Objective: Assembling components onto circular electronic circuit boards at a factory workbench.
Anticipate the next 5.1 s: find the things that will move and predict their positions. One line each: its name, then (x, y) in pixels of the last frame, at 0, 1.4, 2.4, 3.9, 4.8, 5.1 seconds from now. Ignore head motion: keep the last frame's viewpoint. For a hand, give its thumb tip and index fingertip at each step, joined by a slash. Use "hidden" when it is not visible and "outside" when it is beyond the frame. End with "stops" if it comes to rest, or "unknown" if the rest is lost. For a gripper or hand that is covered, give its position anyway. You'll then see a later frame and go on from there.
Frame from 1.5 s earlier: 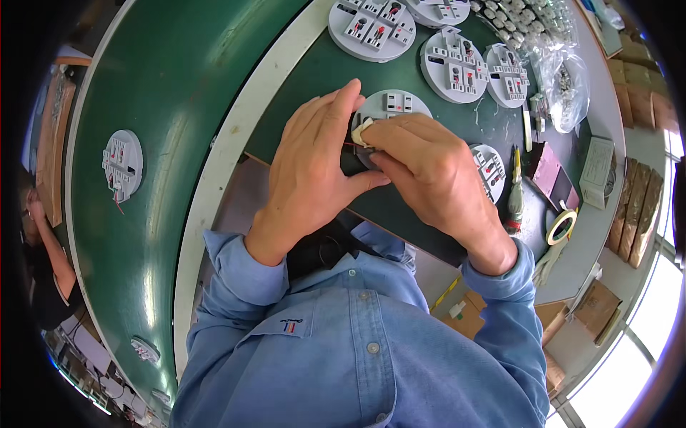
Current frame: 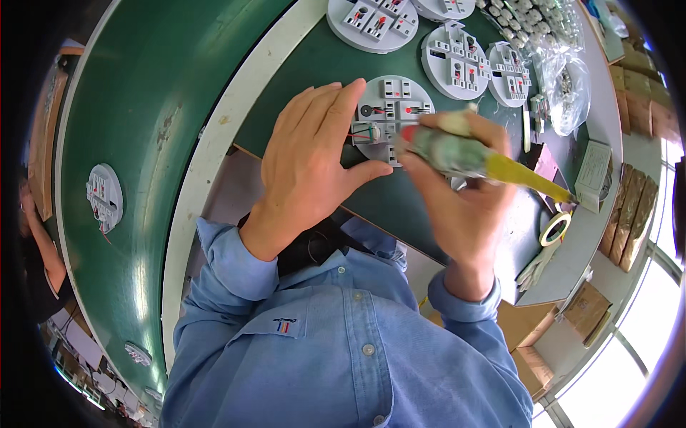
round gray circuit housing: (393, 120) (395, 104) (395, 104) (379, 103) (358, 113) (355, 112)
green and yellow glue bottle with red cap: (466, 157) (540, 167) (489, 184) stops
left hand: (371, 163)/(359, 83) (387, 132)/(391, 65) (402, 137)/(418, 74) (367, 42)/(352, 88) (348, 43)/(341, 91) (336, 47)/(330, 84)
right hand: (417, 153)/(447, 120) (506, 177)/(524, 161) (561, 88)/(566, 81) (561, 86)/(562, 87) (550, 87)/(552, 86) (547, 92)/(550, 90)

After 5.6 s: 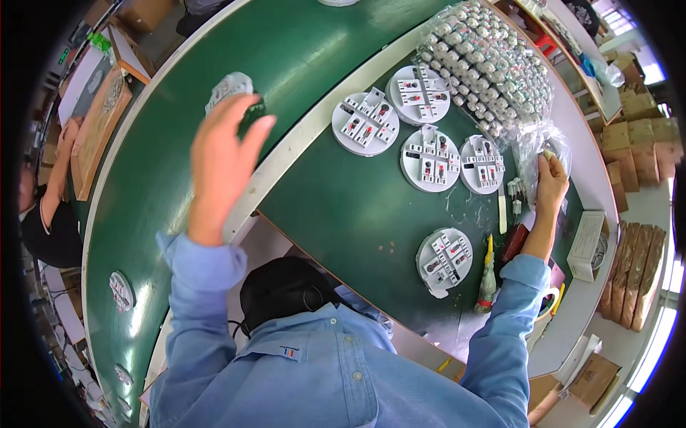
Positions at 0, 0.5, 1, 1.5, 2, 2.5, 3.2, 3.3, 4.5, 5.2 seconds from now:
round gray circuit housing: (364, 123) (354, 148) (338, 218) (358, 206) (352, 205) (359, 193) (359, 182) (360, 181) (387, 171) (387, 164)
green and yellow glue bottle with red cap: (488, 279) (488, 279) (488, 279) (488, 279) (488, 279) (488, 279) (488, 279) (488, 279) (497, 232) (466, 184)
small silver motor with wires: hidden hidden hidden hidden hidden hidden (344, 196) (345, 194) (375, 174) (375, 174)
left hand: (264, 115)/(250, 96) (353, 114)/(353, 113) (346, 237)/(332, 177) (357, 241)/(353, 173) (344, 245)/(346, 173) (349, 233)/(351, 158) (339, 215)/(341, 138) (340, 214)/(341, 137) (366, 203)/(370, 139) (364, 194)/(369, 135)
right hand: (541, 157)/(543, 151) (536, 155)/(536, 150) (548, 174)/(549, 165) (367, 232)/(368, 222) (379, 224)/(381, 203) (481, 28)/(502, 27) (349, 203)/(339, 179) (347, 203)/(337, 179) (464, 236)/(499, 213) (412, 183)/(445, 165)

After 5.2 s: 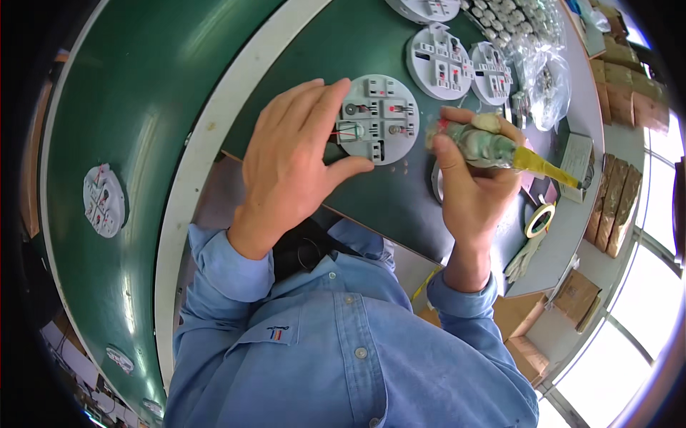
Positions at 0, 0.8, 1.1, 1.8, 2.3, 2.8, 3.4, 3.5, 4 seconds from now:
round gray circuit housing: (376, 120) (388, 108) (394, 103) (404, 101) (389, 74) (380, 82) (372, 84) (371, 84) (324, 24)
green and yellow glue bottle with red cap: (495, 151) (546, 172) (511, 177) stops
left hand: (352, 160)/(345, 87) (375, 136)/(385, 79) (406, 118)/(420, 99) (384, 135)/(392, 72) (357, 33)/(356, 74) (349, 25)/(351, 89) (338, 27)/(343, 89) (336, 28)/(343, 89) (298, 11)/(293, 36)
right hand: (417, 145)/(458, 117) (506, 182)/(532, 166) (495, 193)/(513, 182) (532, 75)/(536, 67) (546, 77)/(546, 73) (549, 78)/(550, 77) (545, 75)/(545, 78) (545, 75)/(545, 77) (545, 86)/(544, 84)

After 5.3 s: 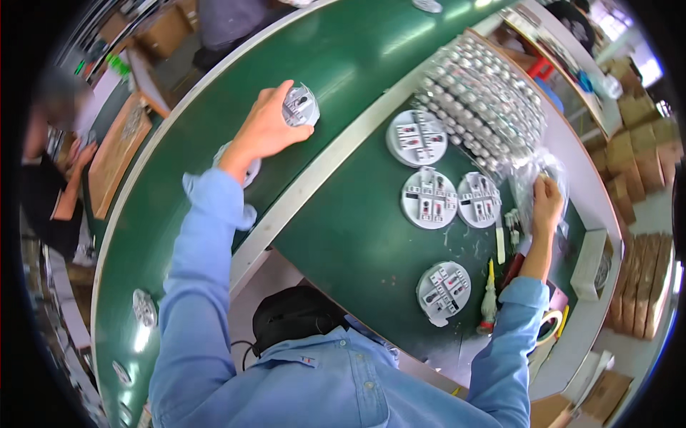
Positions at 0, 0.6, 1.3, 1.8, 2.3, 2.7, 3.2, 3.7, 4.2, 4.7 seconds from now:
round gray circuit housing: (297, 108) (385, 165) (373, 235) (379, 230) (387, 228) (384, 228) (378, 216) (386, 227) (380, 215) (376, 208)
small silver motor with wires: hidden hidden hidden hidden hidden hidden hidden hidden (433, 227) (354, 217)
left hand: (313, 132)/(297, 82) (402, 202)/(376, 123) (361, 233)/(359, 212) (370, 262)/(373, 206) (369, 262)/(374, 208) (373, 260)/(373, 209) (375, 248)/(370, 196) (388, 262)/(382, 211) (364, 246)/(361, 185) (360, 238)/(356, 180)
right hand: (539, 180)/(538, 179) (542, 176)/(540, 173) (563, 221)/(563, 211) (399, 243)/(400, 234) (463, 199)/(473, 182) (522, 83)/(538, 74) (519, 74)/(530, 70) (531, 118)/(534, 105) (434, 239)/(438, 220) (364, 226)/(361, 212)

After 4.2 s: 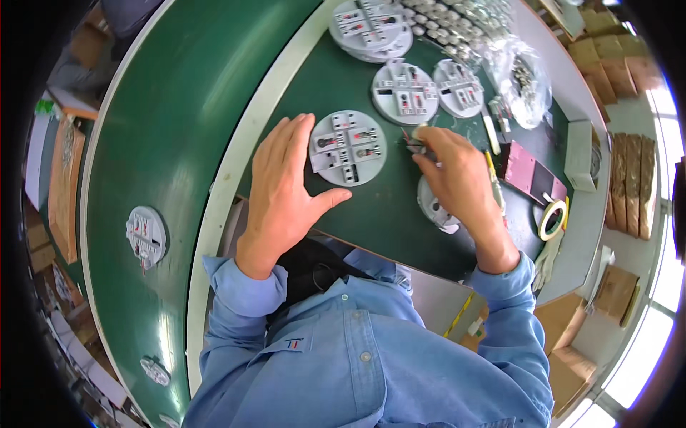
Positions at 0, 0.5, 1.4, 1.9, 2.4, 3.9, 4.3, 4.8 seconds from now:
round gray circuit housing: (347, 148) (340, 141) (345, 147) (338, 147) (336, 144) (349, 139) (345, 141) (325, 135)
green and yellow glue bottle with red cap: (496, 187) (496, 187) (495, 196) (456, 170) (359, 150) (489, 194) stops
small silver motor with wires: (416, 146) (315, 159) (331, 159) (324, 160) hidden hidden hidden hidden
left hand: (341, 191)/(313, 119) (333, 183)/(305, 114) (325, 174)/(316, 140) (325, 175)/(315, 137) (330, 182)/(317, 132) (361, 153)/(361, 141) (351, 175)/(346, 125) (282, 96)/(311, 146)
right hand: (420, 159)/(419, 135) (330, 166)/(321, 149) (495, 200)/(511, 181) (414, 179)/(441, 140) (337, 169)/(343, 131) (524, 106)/(527, 99) (507, 81)/(507, 77) (515, 79)/(514, 76)

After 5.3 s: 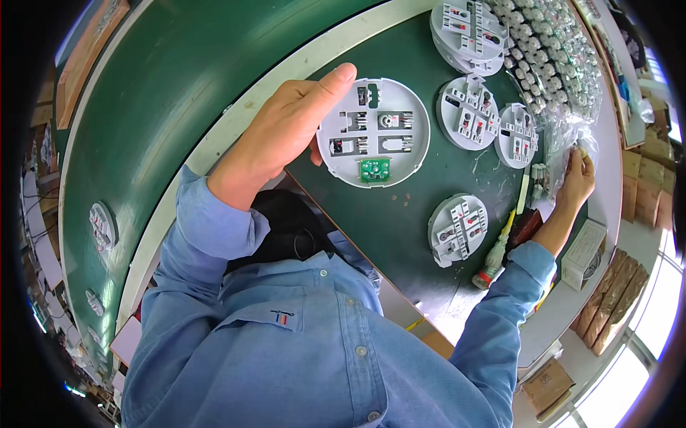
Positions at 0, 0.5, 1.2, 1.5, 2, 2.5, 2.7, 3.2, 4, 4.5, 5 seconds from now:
round gray circuit housing: (373, 133) (374, 131) (372, 121) (318, 102) (120, 78) outside stops
round gray circuit housing: (468, 32) (468, 32) (468, 32) (468, 32) (468, 32) (468, 32) (468, 32) (432, 34) (391, 114) (401, 107) (400, 116)
left hand: (351, 66)/(351, 134) (341, 65)/(349, 126) (350, 63)/(350, 128) (333, 58)/(354, 107) (277, 21)/(243, 2) (379, 16)/outside (429, 16)/outside (416, 63)/outside (364, 91)/(349, 84) (375, 145)/(396, 72) (371, 152)/(394, 81)
right hand: (575, 150)/(576, 148) (576, 152)/(577, 150) (576, 153)/(577, 151) (571, 152)/(573, 148) (573, 142)/(577, 143) (552, 137)/(553, 133) (567, 145)/(566, 142) (556, 138)/(555, 137) (557, 134)/(556, 133) (502, 155)/(514, 144) (390, 147)/(398, 131)

